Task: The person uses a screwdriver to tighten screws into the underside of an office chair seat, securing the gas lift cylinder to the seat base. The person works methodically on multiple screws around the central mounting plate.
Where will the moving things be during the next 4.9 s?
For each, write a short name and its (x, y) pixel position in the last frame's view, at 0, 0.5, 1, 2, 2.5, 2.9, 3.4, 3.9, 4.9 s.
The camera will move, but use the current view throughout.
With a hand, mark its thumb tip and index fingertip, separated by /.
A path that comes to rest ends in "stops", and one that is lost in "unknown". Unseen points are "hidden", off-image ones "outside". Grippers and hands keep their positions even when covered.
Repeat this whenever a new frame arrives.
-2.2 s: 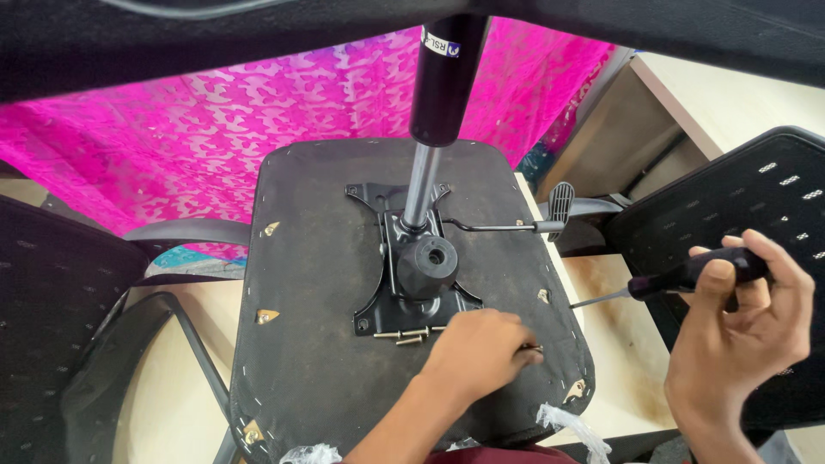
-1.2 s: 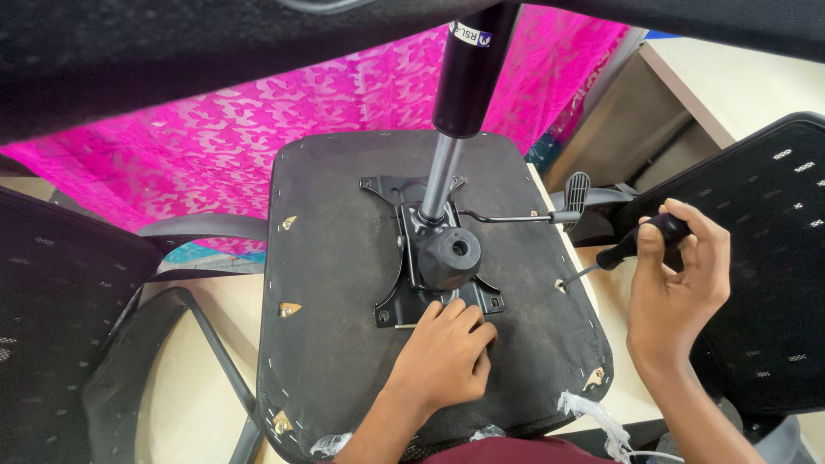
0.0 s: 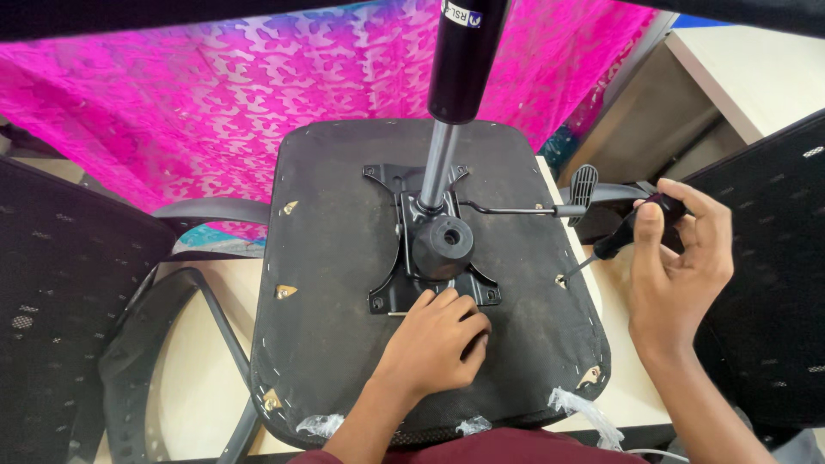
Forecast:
left hand: (482, 342)/(481, 336) (558, 308)/(561, 296) (629, 248)/(621, 207) (636, 249)/(623, 206) (632, 241)/(620, 190) (640, 242)/(628, 193) (643, 243)/(638, 193) (633, 246)/(622, 205) (615, 249)/(635, 202)
right hand: (648, 201)/(662, 183) (661, 198)/(652, 174) (667, 209)/(656, 186) (640, 205)/(663, 169) (646, 210)/(675, 172) (659, 210)/(687, 167) (668, 204)/(678, 157) (649, 208)/(674, 168) (683, 219)/(699, 178)

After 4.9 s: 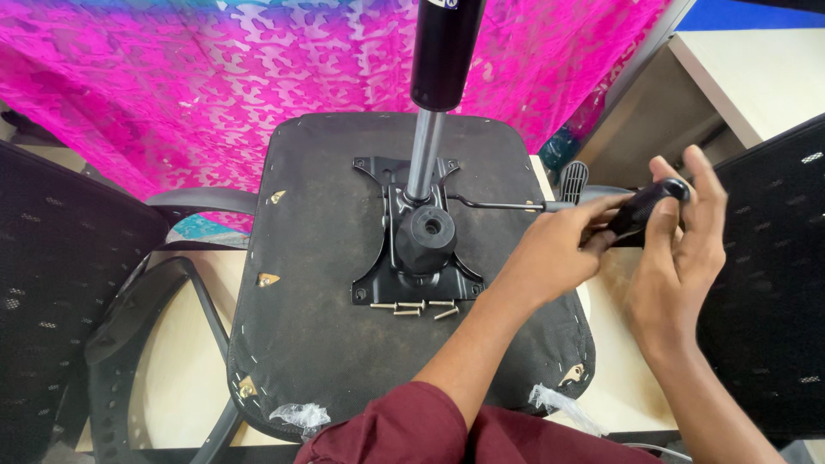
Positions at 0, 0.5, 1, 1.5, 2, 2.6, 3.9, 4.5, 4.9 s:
left hand: (604, 241)/(627, 193) (620, 246)/(614, 197) (626, 236)/(626, 189) (620, 238)/(623, 191) (618, 242)/(614, 197) (626, 235)/(625, 186) (618, 239)/(610, 190) (623, 239)/(624, 197) (616, 236)/(617, 191)
right hand: (671, 208)/(689, 164) (628, 199)/(663, 152) (648, 205)/(689, 153) (639, 191)/(672, 143) (620, 204)/(661, 157) (652, 194)/(661, 148) (626, 193)/(658, 147) (652, 193)/(676, 151) (640, 193)/(666, 153)

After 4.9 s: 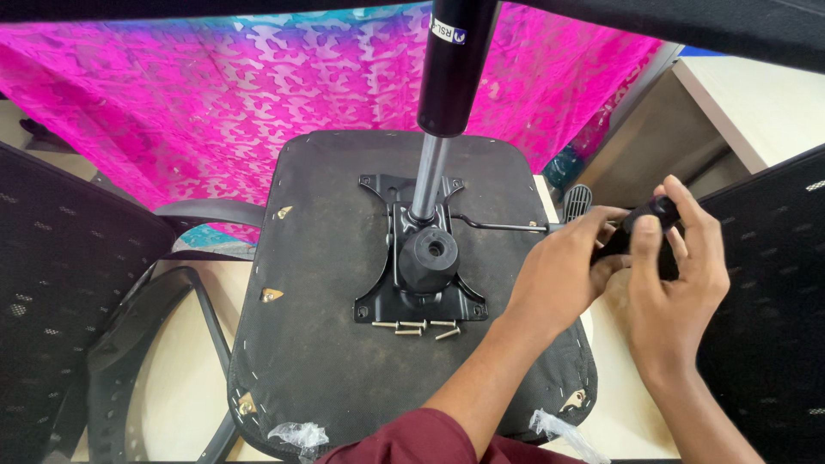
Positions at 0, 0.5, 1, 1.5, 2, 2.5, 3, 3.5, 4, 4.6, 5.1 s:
left hand: (622, 260)/(622, 215) (628, 265)/(622, 214) (629, 260)/(631, 210) (635, 258)/(636, 213) (633, 265)/(621, 227) (637, 267)/(622, 219) (630, 263)/(637, 208) (631, 263)/(633, 212) (614, 267)/(626, 216) (591, 280)/(590, 261) (556, 306)/(559, 293)
right hand: (646, 219)/(672, 181) (646, 213)/(671, 178) (653, 216)/(677, 175) (672, 222)/(682, 182) (665, 213)/(680, 179) (645, 217)/(666, 185) (656, 211)/(672, 173) (660, 221)/(671, 185) (657, 223)/(670, 180) (648, 227)/(652, 189) (639, 230)/(660, 194)

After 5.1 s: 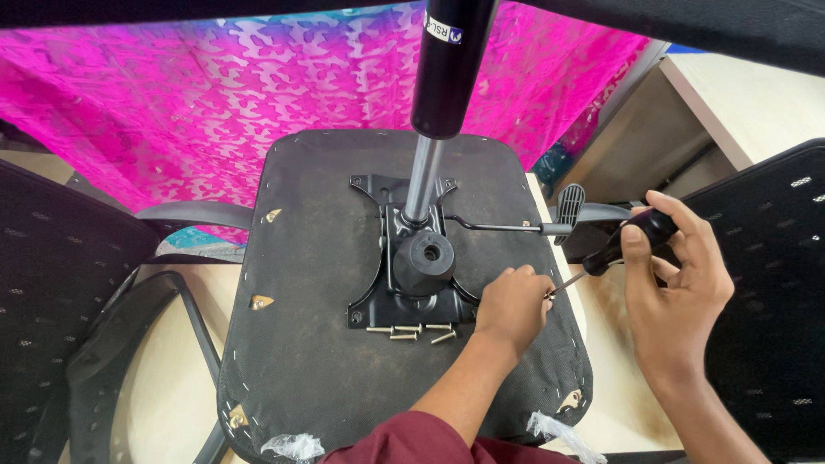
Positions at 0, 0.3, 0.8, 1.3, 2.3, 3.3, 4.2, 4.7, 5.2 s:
silver screw: (548, 295) (546, 294) (548, 299) (548, 300) (546, 295) (545, 299) (547, 302) (545, 301) (522, 311)
left hand: (547, 306)/(550, 293) (549, 301)/(545, 294) (548, 304)/(547, 296) (555, 306)/(547, 298) (549, 302)/(549, 299) (553, 305)/(546, 300) (552, 309)/(547, 299) (552, 306)/(547, 297) (536, 325)/(527, 311)
right hand: (630, 232)/(650, 196) (650, 230)/(662, 191) (635, 235)/(657, 201) (634, 235)/(660, 204) (630, 233)/(652, 193) (651, 230)/(673, 183) (642, 233)/(673, 187) (655, 232)/(682, 190) (673, 226)/(707, 197)

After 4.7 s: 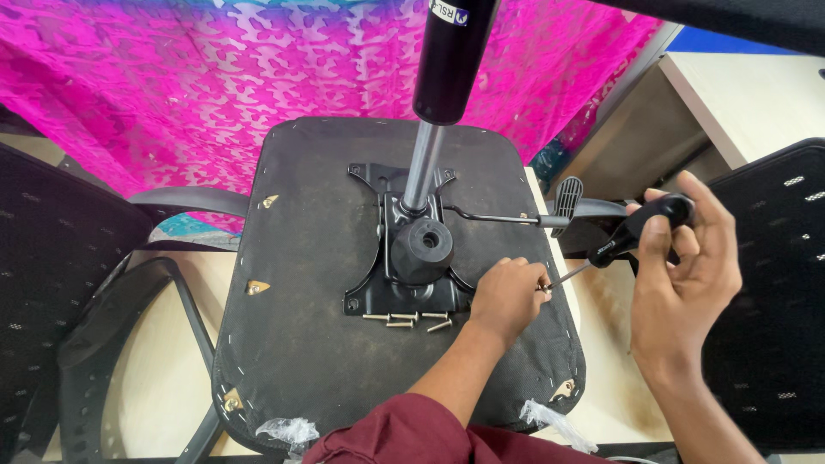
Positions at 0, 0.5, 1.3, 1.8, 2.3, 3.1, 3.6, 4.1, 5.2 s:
black-handled screwdriver: (616, 245) (625, 238) (568, 245) (603, 182) (563, 175) (563, 176) (568, 178) (564, 172) (568, 169)
silver screw: (543, 289) (520, 299) hidden hidden hidden hidden hidden hidden hidden
left hand: (549, 296)/(544, 287) (533, 312)/(524, 299) (419, 327)/(422, 310) (417, 329)/(420, 314) (426, 347)/(437, 324) (426, 348)/(432, 325) (425, 349)/(432, 326) (425, 345)/(430, 319) (419, 344)/(426, 323)
right hand: (656, 219)/(684, 178) (674, 212)/(709, 184) (581, 222)/(606, 187) (615, 178)/(680, 137) (560, 158)/(587, 126) (567, 160)/(596, 125) (581, 149)/(605, 124) (582, 147)/(589, 121) (602, 129)/(615, 97)

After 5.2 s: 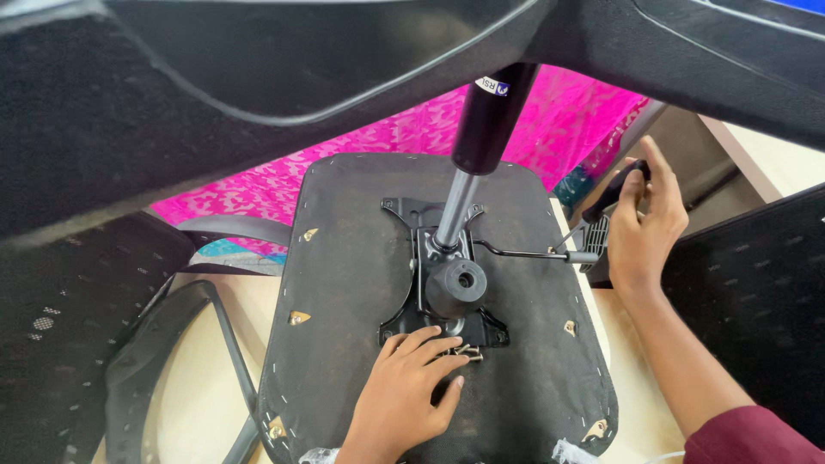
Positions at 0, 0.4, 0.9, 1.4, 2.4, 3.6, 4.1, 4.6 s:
right hand: (632, 171)/(644, 140) (622, 155)/(638, 130) (631, 159)/(636, 137) (633, 157)/(630, 135) (614, 155)/(622, 139) (613, 164)/(623, 140) (632, 163)/(639, 128) (625, 169)/(621, 143)

